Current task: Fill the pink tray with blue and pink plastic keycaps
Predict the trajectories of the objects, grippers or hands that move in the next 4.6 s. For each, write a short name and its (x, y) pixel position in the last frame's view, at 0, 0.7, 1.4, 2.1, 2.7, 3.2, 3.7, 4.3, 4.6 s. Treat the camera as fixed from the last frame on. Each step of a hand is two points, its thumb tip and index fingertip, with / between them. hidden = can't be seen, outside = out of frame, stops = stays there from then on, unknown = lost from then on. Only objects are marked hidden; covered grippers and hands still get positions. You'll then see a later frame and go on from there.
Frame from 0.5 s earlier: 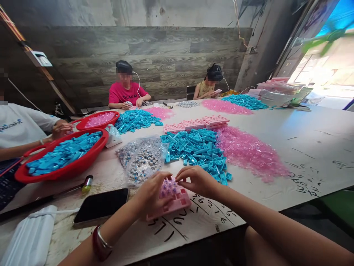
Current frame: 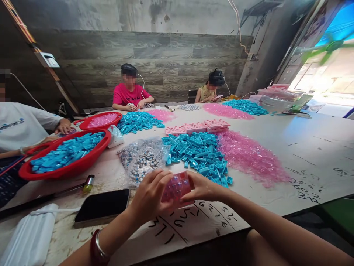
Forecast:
pink plastic keycap tray: (175, 188) (171, 187) (169, 199) (174, 200) (174, 200) (174, 200) (174, 200) (174, 198) (174, 197)
left hand: (170, 195)/(174, 177) (172, 196)/(169, 171) (162, 179)/(165, 170) (145, 172)/(147, 171) (172, 202)/(177, 201) (171, 205)/(174, 211) (172, 204)/(174, 212) (170, 203)/(175, 208) (169, 202)/(176, 207)
right hand: (180, 200)/(175, 182) (173, 193)/(169, 180) (179, 201)/(182, 185) (236, 169)/(230, 168) (242, 166)/(236, 161) (246, 168)/(238, 165) (241, 164)/(234, 162) (194, 204)/(188, 204) (194, 202)/(189, 203)

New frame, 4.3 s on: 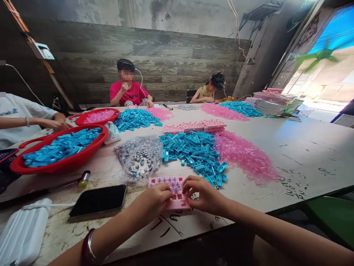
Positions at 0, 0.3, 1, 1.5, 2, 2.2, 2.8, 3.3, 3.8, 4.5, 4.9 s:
left hand: (166, 198)/(171, 203) (165, 197)/(172, 202) (166, 197)/(172, 200) (172, 207)/(175, 184) (175, 199)/(177, 189) (175, 197)/(177, 192) (176, 197)/(176, 195) (177, 198)/(174, 198) stops
right hand: (190, 199)/(183, 198) (190, 197)/(185, 198) (186, 199)/(184, 198) (184, 196)/(181, 194) (177, 197)/(176, 196) (177, 198)/(176, 198) (176, 199)/(176, 201) (176, 198)/(177, 203) (176, 198)/(177, 203) (175, 196)/(178, 204) (177, 194)/(179, 202)

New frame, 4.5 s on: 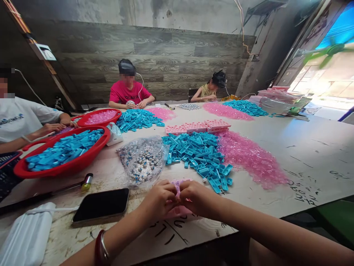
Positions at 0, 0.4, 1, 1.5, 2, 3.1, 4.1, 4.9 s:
pink plastic keycap tray: (176, 199) (174, 198) (178, 200) (184, 205) (183, 205) (182, 205) (176, 204) (176, 204)
left hand: (183, 202)/(179, 207) (182, 202)/(178, 205) (168, 190)/(173, 178) (171, 206)/(183, 188) (182, 217)/(181, 182) (182, 218)/(182, 184) (145, 174)/(150, 176) (175, 192)/(180, 188)
right hand: (179, 202)/(182, 210) (181, 200)/(183, 209) (187, 194)/(181, 190) (187, 215)/(177, 181) (185, 216)/(182, 187) (183, 218)/(179, 187) (224, 162)/(217, 152) (235, 163)/(232, 157)

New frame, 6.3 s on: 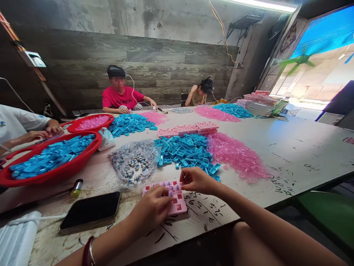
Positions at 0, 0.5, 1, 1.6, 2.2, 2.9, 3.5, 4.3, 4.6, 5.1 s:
left hand: (168, 203)/(176, 202) (170, 202)/(173, 205) (165, 203)/(169, 209) (164, 202)/(169, 205) (165, 202)/(166, 203) stops

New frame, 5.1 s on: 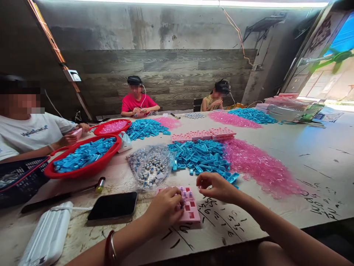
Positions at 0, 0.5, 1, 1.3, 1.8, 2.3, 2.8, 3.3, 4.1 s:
white power bank: (49, 234) (49, 234) (49, 234) (49, 234) (49, 234) (49, 234) (41, 239) (16, 248) (12, 251)
left hand: (180, 209)/(182, 206) (182, 211)/(181, 203) (182, 211)/(182, 203) (183, 213)/(182, 203) (186, 229)/(184, 193) (149, 199)/(146, 181) (60, 238)/(31, 236) (15, 245)/(23, 240) (22, 246)/(25, 240)
right hand: (200, 190)/(199, 189) (194, 202)/(192, 203) (196, 208)/(193, 210) (195, 208)/(193, 210) (194, 208)/(193, 209) (196, 209)/(196, 210) (194, 207)/(195, 209) (194, 206)/(195, 209) (195, 205)/(197, 208)

